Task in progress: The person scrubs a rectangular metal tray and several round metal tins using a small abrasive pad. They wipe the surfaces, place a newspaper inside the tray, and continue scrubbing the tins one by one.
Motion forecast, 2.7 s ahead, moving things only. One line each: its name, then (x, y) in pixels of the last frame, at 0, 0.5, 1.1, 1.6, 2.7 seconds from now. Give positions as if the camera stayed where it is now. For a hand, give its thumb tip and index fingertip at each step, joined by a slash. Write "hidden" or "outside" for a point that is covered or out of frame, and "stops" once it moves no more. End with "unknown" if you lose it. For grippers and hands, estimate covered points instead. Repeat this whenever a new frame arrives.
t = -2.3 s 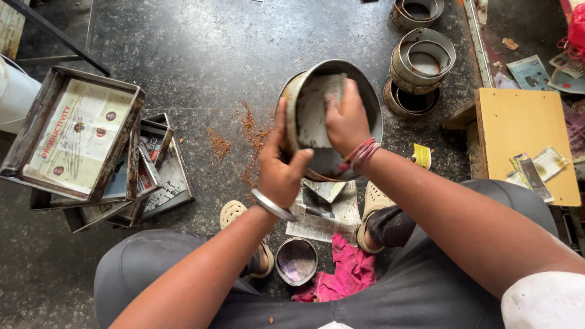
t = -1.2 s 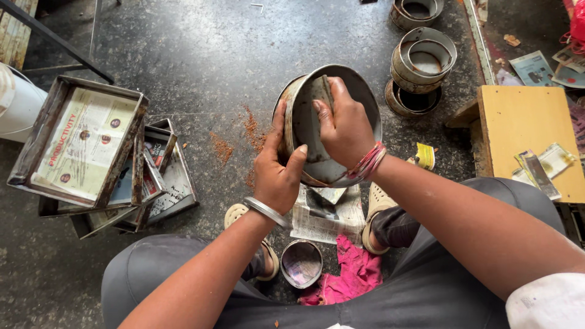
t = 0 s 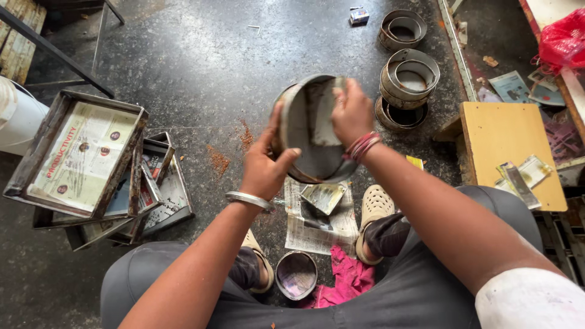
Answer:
large round metal tin: (316, 129) (315, 150) (311, 160) (312, 174) (295, 188)
flat metal scraper: (327, 113) (296, 142) (283, 178) (282, 175) (276, 201)
left hand: (297, 154)/(280, 105) (273, 121)/(280, 102) (282, 127)/(287, 108) (296, 144)/(302, 124) (291, 149)/(298, 135)
right hand: (326, 94)/(327, 92) (298, 126)/(299, 110) (285, 177)/(285, 157) (284, 189)/(283, 182) (284, 200)/(278, 198)

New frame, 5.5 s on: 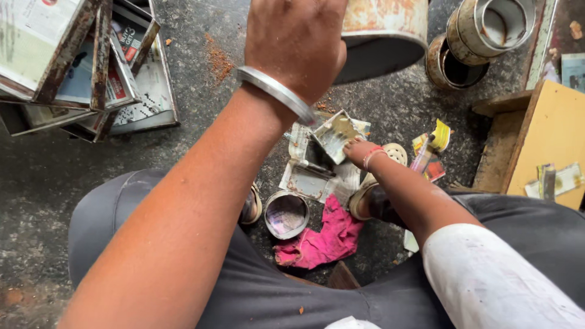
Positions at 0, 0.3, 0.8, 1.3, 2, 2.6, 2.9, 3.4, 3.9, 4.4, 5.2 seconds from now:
large round metal tin: hidden (368, 30) (423, 76) (434, 61) (440, 49) (419, 43) (425, 46) (410, 44) (442, 73) (436, 72) (444, 77)
small greasy open packet: (339, 136) (351, 142) (407, 214) stops
right hand: (352, 153)/(347, 149) (368, 158)/(366, 155) (464, 117)/(433, 76) (421, 124)/(403, 78) (424, 107)/(415, 59) (405, 126)/(380, 85) (405, 130)/(385, 87) (407, 125)/(382, 78) (404, 96)/(399, 67) (405, 107)/(396, 70) (381, 169)/(380, 131)

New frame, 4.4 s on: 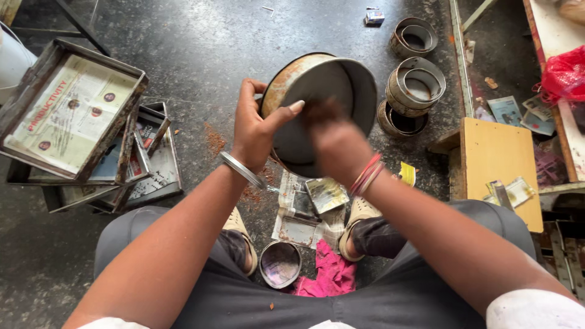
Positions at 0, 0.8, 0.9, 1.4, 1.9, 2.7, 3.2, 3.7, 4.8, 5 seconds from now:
large round metal tin: (318, 114) (316, 115) (326, 112) (330, 115) (327, 117) (320, 86) (308, 97) (301, 99) (309, 101) (314, 99)
left hand: (297, 103)/(272, 89) (288, 122)/(273, 89) (294, 120)/(275, 88) (300, 125)/(285, 91) (297, 124)/(283, 91) (315, 114)/(276, 57) (280, 97)/(269, 75) (283, 104)/(270, 80) (284, 93)/(275, 74) (295, 104)/(284, 74)
right hand: (325, 140)/(314, 120) (314, 179)/(310, 156) (297, 188)/(286, 149) (296, 187)/(286, 150) (300, 189)/(289, 153) (314, 164)/(306, 155) (306, 166)/(296, 139) (312, 155)/(298, 130) (305, 167)/(302, 140) (289, 172)/(283, 139)

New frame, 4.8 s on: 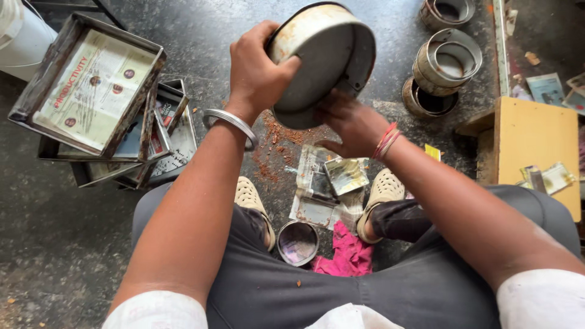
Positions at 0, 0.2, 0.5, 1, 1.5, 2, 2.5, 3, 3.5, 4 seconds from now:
large round metal tin: (320, 66) (326, 62) (321, 71) (313, 59) (319, 51) (315, 43) (307, 68) (301, 52) (303, 57) (315, 55)
small greasy open packet: (346, 175) (346, 175) (346, 175) (346, 175) (346, 175) (346, 175) (346, 175) (346, 175) (314, 144) (328, 143)
left hand: (293, 57)/(283, 36) (306, 69)/(294, 34) (308, 75)/(294, 46) (285, 52)/outside (287, 65)/(273, 35) (296, 65)/(278, 33) (297, 70)/(276, 39) (302, 65)/(281, 42) (305, 74)/(282, 43) (311, 65)/(290, 35)
right hand: (316, 139)/(313, 110) (299, 144)/(293, 110) (330, 130)/(316, 107) (324, 125)/(305, 114) (319, 116)/(305, 95) (329, 116)/(319, 81) (341, 105)/(330, 88) (354, 159)/(353, 157) (332, 174)/(321, 160) (345, 134)/(343, 116)

